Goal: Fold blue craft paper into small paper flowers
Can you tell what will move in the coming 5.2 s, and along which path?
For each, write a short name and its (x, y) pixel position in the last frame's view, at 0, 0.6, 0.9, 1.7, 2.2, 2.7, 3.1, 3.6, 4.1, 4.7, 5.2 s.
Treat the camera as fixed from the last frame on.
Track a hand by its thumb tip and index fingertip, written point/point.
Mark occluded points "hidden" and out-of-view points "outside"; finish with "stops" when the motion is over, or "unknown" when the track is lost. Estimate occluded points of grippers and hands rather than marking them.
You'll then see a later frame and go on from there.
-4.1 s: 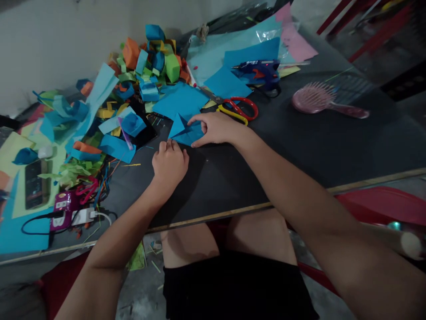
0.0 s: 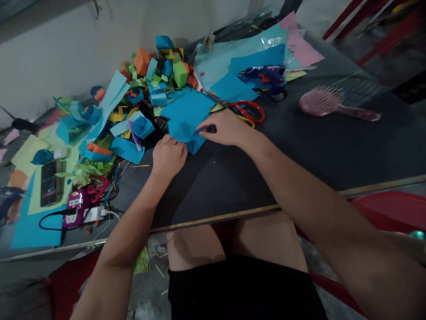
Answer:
left hand: (185, 146)/(183, 149) (188, 145)/(191, 142) (191, 146)/(191, 140) (201, 154)/(191, 138) (207, 159)/(201, 150) (188, 148)/(180, 153) (177, 141)/(186, 140) (183, 147)/(185, 140) (186, 149)/(186, 140) (186, 146)/(183, 145) (187, 151)/(186, 149)
right hand: (198, 135)/(194, 131) (195, 146)/(190, 138) (195, 141)/(192, 134) (193, 139)/(192, 133) (194, 140)/(192, 134) (203, 121)/(195, 121) (209, 139)/(193, 139) (207, 157)/(194, 144) (204, 142)/(193, 141) (199, 143)/(198, 145) (193, 140)/(199, 139)

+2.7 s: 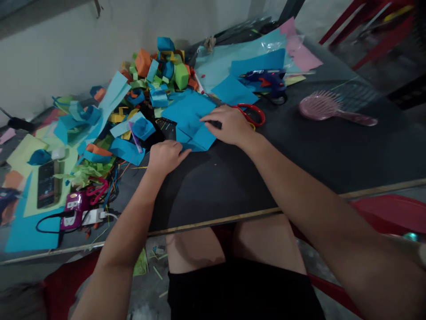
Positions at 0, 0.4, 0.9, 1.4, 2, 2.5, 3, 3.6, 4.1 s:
left hand: (190, 150)/(181, 155) (179, 143)/(187, 141) (184, 149)/(187, 142) (187, 152)/(187, 142) (187, 148)/(185, 147) (189, 153)/(188, 151) (193, 153)/(191, 147) (194, 153)/(192, 142) (191, 144)/(187, 139)
right hand: (205, 124)/(196, 123) (211, 142)/(195, 141) (209, 159)/(195, 147) (205, 144)/(194, 143) (200, 145)/(199, 147) (195, 142)/(200, 141) stops

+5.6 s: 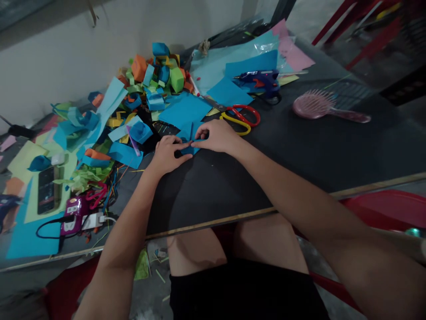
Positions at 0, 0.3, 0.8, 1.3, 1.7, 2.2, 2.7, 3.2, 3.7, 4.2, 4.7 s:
small folded blue paper: (190, 140) (194, 139) (196, 138) (193, 146) (193, 147) (196, 145) (195, 149) (192, 143) (190, 150) stops
left hand: (191, 155)/(191, 144) (191, 156)/(191, 144) (191, 155)/(192, 143) (188, 156)/(192, 146) (191, 154)/(192, 142) (182, 154)/(194, 146) (193, 162)/(190, 148) (182, 149)/(186, 146) (180, 148)/(183, 147) (181, 149)/(185, 148) (193, 161)/(188, 147)
right hand: (192, 145)/(196, 141) (189, 150)/(194, 129) (203, 140)/(213, 99) (194, 149)/(181, 136) (194, 160)/(185, 138) (200, 127)/(200, 122) (196, 135)/(194, 127) (205, 141)/(199, 144) (197, 163)/(196, 162) (194, 154)/(198, 153) (193, 153)/(197, 151)

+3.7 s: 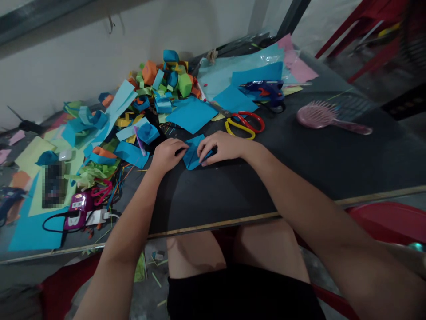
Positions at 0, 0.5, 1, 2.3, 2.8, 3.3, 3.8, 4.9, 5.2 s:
left hand: (186, 149)/(189, 149) (186, 150)/(190, 150) (198, 163)/(194, 149) (202, 163)/(196, 153) (200, 163)/(197, 154) (199, 163)/(196, 154) (199, 162)/(197, 152) (200, 162)/(198, 153) (196, 167)/(198, 153)
right hand: (202, 165)/(201, 164) (199, 156)/(203, 155) (198, 155)/(202, 154) (198, 152)/(198, 150) (198, 152)/(199, 149) (197, 157)/(202, 140) (206, 149)/(215, 117) (199, 148)/(195, 147) (202, 159)/(196, 151)

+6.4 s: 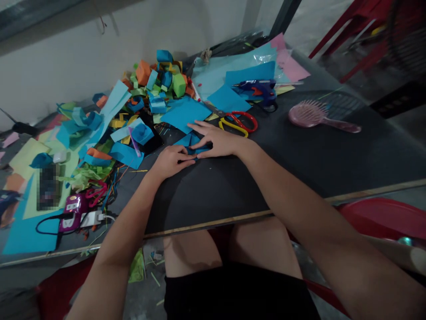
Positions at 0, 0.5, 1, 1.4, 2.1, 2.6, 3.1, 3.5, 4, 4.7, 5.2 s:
small folded blue paper: (190, 146) (192, 149) (189, 148) (188, 151) (183, 142) (183, 144) (190, 144) (187, 144) (185, 144) (178, 136) (180, 137)
left hand: (194, 163)/(196, 159) (188, 151)/(187, 143) (187, 152)/(179, 134) (187, 153)/(187, 146) (187, 147)/(175, 130) (187, 147)/(181, 141) (184, 145)/(186, 143) (179, 139)/(182, 141) (166, 138)/(181, 140) (184, 141)/(180, 130) (186, 139)/(183, 131)
right hand: (196, 159)/(190, 152) (194, 153)/(185, 140) (193, 143)/(191, 130) (192, 150)/(189, 144) (185, 138)/(198, 143) (185, 145)/(187, 145) (186, 143)/(191, 144) (185, 145)/(189, 146) (187, 137)/(184, 138) outside outside

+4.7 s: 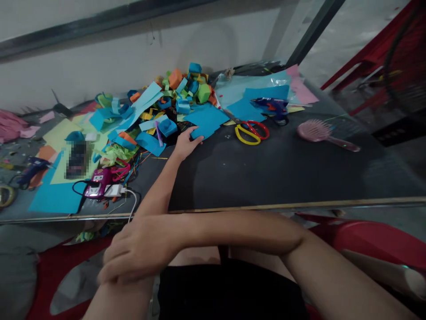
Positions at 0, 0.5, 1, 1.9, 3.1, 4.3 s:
small folded blue paper: (198, 132) (200, 133) (198, 121) (197, 137) (197, 136) (196, 141)
left hand: (203, 137)/(200, 128) (205, 136)/(203, 129) (198, 125)/(196, 126) (201, 122)/(200, 125) (199, 121)/(197, 122) (195, 132)/(187, 134)
right hand: (115, 275)/(116, 280) (116, 313)/(98, 317) (162, 211)/(163, 206) (198, 129)/(208, 140) (198, 130)/(206, 140) (194, 136)/(210, 142)

